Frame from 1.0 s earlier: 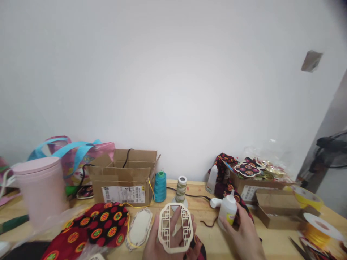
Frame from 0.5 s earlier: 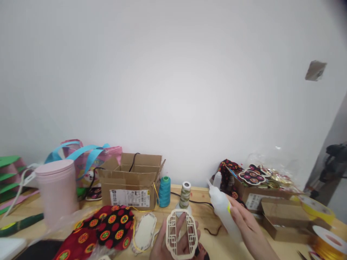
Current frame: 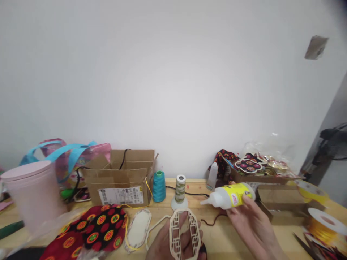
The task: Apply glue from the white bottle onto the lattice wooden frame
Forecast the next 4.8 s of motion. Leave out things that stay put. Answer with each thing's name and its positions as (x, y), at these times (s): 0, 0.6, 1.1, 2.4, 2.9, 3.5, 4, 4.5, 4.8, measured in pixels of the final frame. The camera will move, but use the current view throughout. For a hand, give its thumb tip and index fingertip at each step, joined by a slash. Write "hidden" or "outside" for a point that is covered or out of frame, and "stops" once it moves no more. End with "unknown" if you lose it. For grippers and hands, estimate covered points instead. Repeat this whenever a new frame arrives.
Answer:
white glue bottle with yellow label: (232, 196) (230, 204) (234, 208) (235, 207) (234, 207) (233, 208) (231, 209) stops
wooden lattice frame: (185, 235) (194, 242) (202, 250) (203, 252) (203, 253) (204, 254) stops
left hand: (168, 217)/(186, 213) (179, 226)/(195, 221) (188, 227)/(205, 234) (190, 230)/(210, 235) (189, 230)/(208, 235) (189, 231)/(209, 236) (190, 230)/(210, 236) (192, 231)/(213, 238) (192, 230)/(209, 235)
right hand: (244, 193)/(238, 182) (222, 207)/(222, 190) (220, 213)/(222, 205) (221, 212)/(225, 207) (221, 211)/(224, 207) (220, 212)/(223, 207) (218, 214)/(222, 209) stops

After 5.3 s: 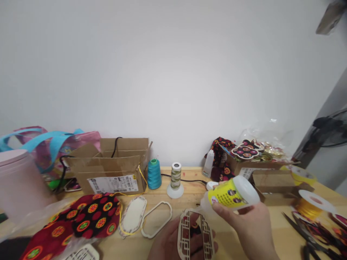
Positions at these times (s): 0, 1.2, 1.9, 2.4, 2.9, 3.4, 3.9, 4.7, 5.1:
white glue bottle with yellow label: (229, 195) (240, 188) (234, 197) (234, 198) (232, 203) (229, 204) (229, 204) (236, 197) (246, 195)
wooden lattice frame: (195, 235) (188, 232) (191, 233) (194, 236) (198, 238) (198, 238) (198, 238) (197, 234) (186, 226)
left hand: (184, 216)/(197, 215) (171, 216)/(188, 206) (175, 218)/(190, 209) (178, 219)/(195, 214) (185, 219)/(202, 218) (183, 216)/(205, 217) (182, 215)/(206, 220) (182, 213)/(206, 219) (173, 207)/(192, 207)
right hand: (213, 200)/(218, 194) (227, 188)/(228, 180) (216, 199)/(223, 188) (216, 200)/(223, 191) (213, 207)/(221, 196) (214, 206)/(223, 194) (211, 208)/(222, 197) (219, 197)/(223, 192) (228, 192)/(234, 193)

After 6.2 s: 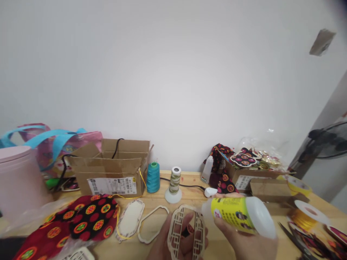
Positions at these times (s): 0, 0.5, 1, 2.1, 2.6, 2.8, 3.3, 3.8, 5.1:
white glue bottle with yellow label: (236, 214) (237, 215) (235, 215) (233, 215) (234, 216) (234, 215) (234, 216) (228, 221) (223, 232)
wooden lattice frame: (187, 233) (181, 230) (182, 232) (177, 228) (179, 231) (180, 231) (176, 227) (175, 225) (173, 223)
left hand: (175, 212)/(194, 213) (172, 209)/(190, 209) (170, 208)/(189, 209) (166, 206)/(186, 207) (171, 208)/(190, 211) (169, 207)/(190, 210) (166, 204)/(185, 207) (164, 205)/(185, 207) (164, 205)/(182, 206)
right hand: (216, 209)/(227, 199) (217, 206)/(228, 192) (214, 211)/(225, 194) (212, 220)/(226, 198) (213, 220)/(226, 200) (213, 219)/(226, 199) (214, 222)/(226, 198) (210, 229)/(220, 202) (204, 247)/(209, 216)

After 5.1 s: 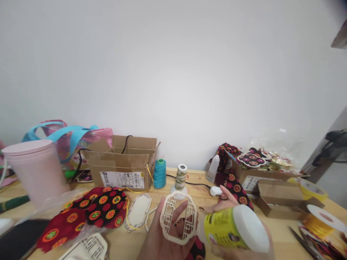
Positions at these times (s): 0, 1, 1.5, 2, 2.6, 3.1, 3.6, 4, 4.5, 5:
white glue bottle with yellow label: (230, 228) (227, 225) (226, 223) (231, 222) (238, 221) (233, 226) (232, 228) (231, 229) (229, 230) (226, 238)
wooden lattice frame: (179, 217) (177, 215) (178, 215) (179, 218) (195, 232) (197, 235) (198, 237) stops
left hand: (170, 200)/(188, 202) (165, 198)/(183, 200) (166, 199)/(183, 201) (168, 199)/(184, 203) (183, 208)/(197, 217) (185, 210)/(208, 221) (188, 210)/(212, 221) (187, 210)/(213, 222) (186, 211)/(210, 220) (187, 210)/(208, 219)

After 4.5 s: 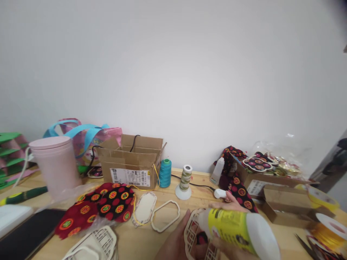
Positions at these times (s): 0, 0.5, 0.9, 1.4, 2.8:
white glue bottle with yellow label: (235, 230) (231, 238) (229, 244) (228, 247) (241, 202)
wooden lattice frame: (202, 236) (201, 236) (200, 235) (200, 236) (169, 204)
left hand: (191, 210)/(214, 221) (192, 209)/(213, 219) (192, 208)/(217, 222) (191, 209)/(216, 222) (152, 195)/(177, 186)

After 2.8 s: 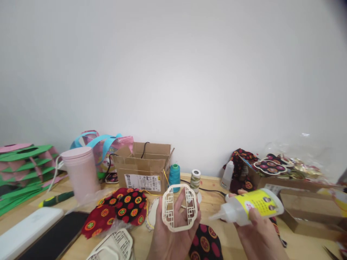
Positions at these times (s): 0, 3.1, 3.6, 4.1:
white glue bottle with yellow label: (252, 207) hidden hidden (239, 239)
wooden lattice frame: (179, 207) (187, 213) stops
left hand: (164, 198)/(186, 190) (173, 202)/(185, 195) stops

